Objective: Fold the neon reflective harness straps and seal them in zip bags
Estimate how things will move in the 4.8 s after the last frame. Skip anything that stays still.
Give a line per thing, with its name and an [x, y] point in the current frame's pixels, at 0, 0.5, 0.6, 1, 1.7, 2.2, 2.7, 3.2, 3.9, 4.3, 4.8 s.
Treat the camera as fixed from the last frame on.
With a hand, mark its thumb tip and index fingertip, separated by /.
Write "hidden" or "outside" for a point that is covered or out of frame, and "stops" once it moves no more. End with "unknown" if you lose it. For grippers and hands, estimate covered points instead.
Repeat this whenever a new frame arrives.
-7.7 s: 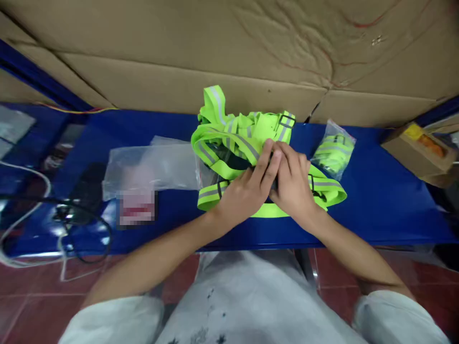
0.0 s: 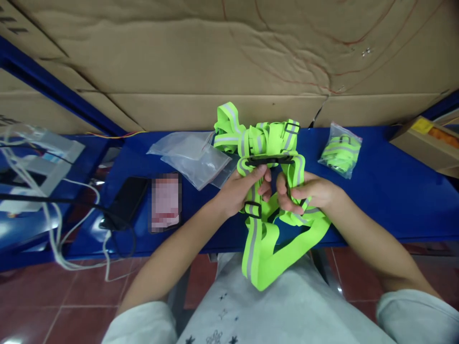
neon reflective harness with black buckle: [276, 212] [276, 208] [276, 208] [273, 207] [267, 211] [274, 216] [274, 201] [265, 208] [272, 207] [276, 201] [273, 210]
left hand: [271, 164]/[269, 181] [289, 194]/[278, 168] [289, 196]/[277, 166] unknown
right hand: [295, 197]/[281, 194] [269, 187]/[259, 181] [269, 186]/[259, 181] [267, 203]/[265, 205] [276, 208]/[264, 165] [280, 188]/[280, 176] [285, 171]/[266, 157] [281, 187]/[258, 179] [300, 184]/[285, 144] [280, 168]/[284, 159] [292, 200]/[267, 184]

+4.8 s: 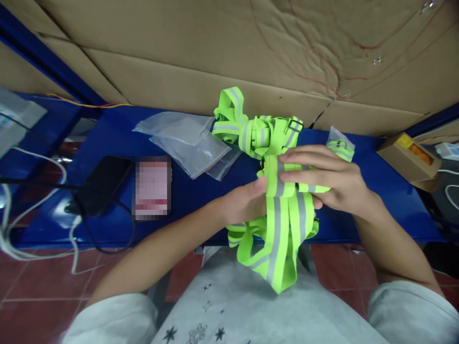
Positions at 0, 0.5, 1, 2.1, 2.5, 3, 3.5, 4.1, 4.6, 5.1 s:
neon reflective harness with black buckle: [283, 205] [283, 196] [280, 183] [263, 174] [265, 169] [271, 172] [264, 166] [263, 156] [270, 159] [254, 151]
left hand: [265, 178]/[314, 197] [296, 198]/[295, 178] [288, 182]/[287, 173] [279, 184]/[279, 174] [282, 169]/[283, 163] [277, 176]/[276, 165] [286, 181]/[279, 181] [271, 153]/[275, 151] [277, 158]/[279, 154] [243, 132]/[256, 134]
right hand: [302, 197]/[279, 179] [286, 196]/[272, 164] [279, 165]/[278, 135] [276, 169]/[257, 157] [271, 164]/[265, 115] [271, 155]/[263, 130] [277, 160]/[264, 138] [295, 156]/[289, 100] [270, 155]/[264, 132] [260, 167]/[236, 157]

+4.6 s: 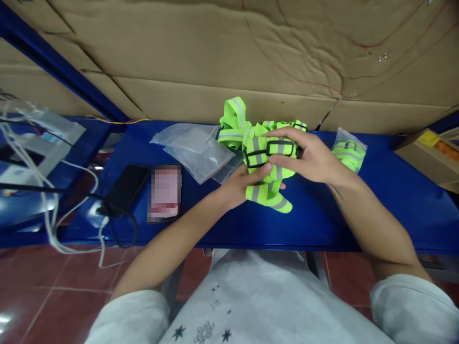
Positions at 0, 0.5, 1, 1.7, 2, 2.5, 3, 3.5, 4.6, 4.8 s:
neon reflective harness with black buckle: [268, 164] [254, 157] [264, 163] [304, 180] [291, 191] [287, 199] [285, 202] [294, 192] [285, 191] [281, 193]
clear plastic zip bag: [185, 138] [185, 138] [185, 138] [189, 140] [242, 173] [229, 192] [237, 192] [253, 188] [244, 190] [244, 191]
left hand: [274, 163]/[279, 158] [243, 139]/[255, 140] [272, 174]/[261, 137] [208, 146]/[208, 149] [259, 196]/[261, 199] [267, 196]/[267, 196] [256, 217]/[271, 174] [278, 211]/[289, 172] [277, 210]/[274, 164] [278, 208]/[275, 172]
right hand: [268, 160]/[262, 138] [261, 172]/[237, 163] [261, 169]/[261, 144] [303, 179]/[296, 164] [290, 193]/[285, 174] [277, 202]/[277, 193] [277, 201]/[282, 199] [287, 191]/[289, 187] [287, 191]/[278, 183] [283, 189]/[276, 182]

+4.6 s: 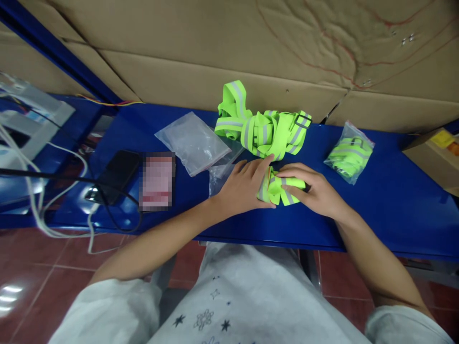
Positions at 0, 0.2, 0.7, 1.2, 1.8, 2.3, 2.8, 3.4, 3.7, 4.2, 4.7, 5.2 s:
neon reflective harness with black buckle: [283, 188] [278, 190] [273, 182] [265, 186] [250, 182] [234, 180] [262, 223] [262, 212] [262, 208] [260, 205] [256, 200] [256, 200]
clear plastic zip bag: [239, 183] [239, 184] [233, 178] [235, 182] [242, 179] [238, 180] [262, 220] [259, 208] [259, 206] [263, 200] [258, 194] [257, 194]
left hand: [273, 207]/[273, 158] [274, 204]/[273, 167] [273, 192]/[271, 158] [270, 194]/[288, 168] [274, 188]/[296, 163] [270, 185]/[296, 164] [278, 192]/[275, 150] [264, 170]/[261, 156] [264, 178]/[271, 182] [268, 187]/[271, 180] [264, 184]/[265, 174] [263, 184]/[268, 170]
right hand: [284, 187]/[276, 179] [281, 185]/[274, 177] [277, 192]/[277, 164] [270, 190]/[284, 173] [267, 179]/[277, 181] [252, 230]/[254, 209] [278, 206]/[270, 203] [279, 190]/[275, 183] [281, 182]/[282, 171] [285, 178]/[293, 185] [291, 179]/[292, 183] [289, 183]/[298, 186]

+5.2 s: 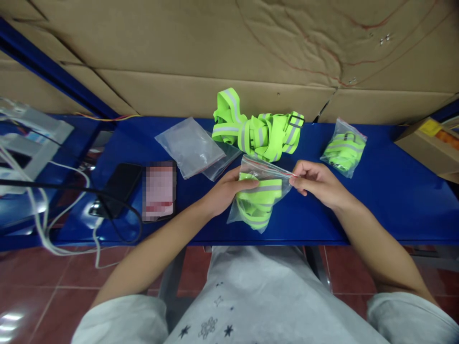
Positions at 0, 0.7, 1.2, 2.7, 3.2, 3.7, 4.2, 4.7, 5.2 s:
neon reflective harness with black buckle: [257, 200] [257, 201] [259, 204] [259, 207] [258, 209] [259, 211] [261, 216] [261, 224] [262, 228]
clear plastic zip bag: [258, 194] [257, 194] [259, 197] [258, 201] [257, 202] [258, 204] [260, 209] [261, 217] [262, 222]
left hand: [262, 184]/[266, 170] [263, 184]/[267, 169] [265, 187]/[270, 171] [264, 175]/[271, 170] [264, 176]/[269, 172] [267, 180]/[272, 177] [273, 186]/[277, 182] [274, 196]/[279, 182] [277, 203]/[281, 193]
right hand: [287, 181]/[296, 184] [288, 178]/[292, 181] [285, 180]/[291, 185] [280, 183]/[283, 185] [278, 184]/[283, 186] [276, 183]/[280, 186] [275, 188]/[280, 189] [272, 193]/[280, 193] [272, 196]/[276, 195]

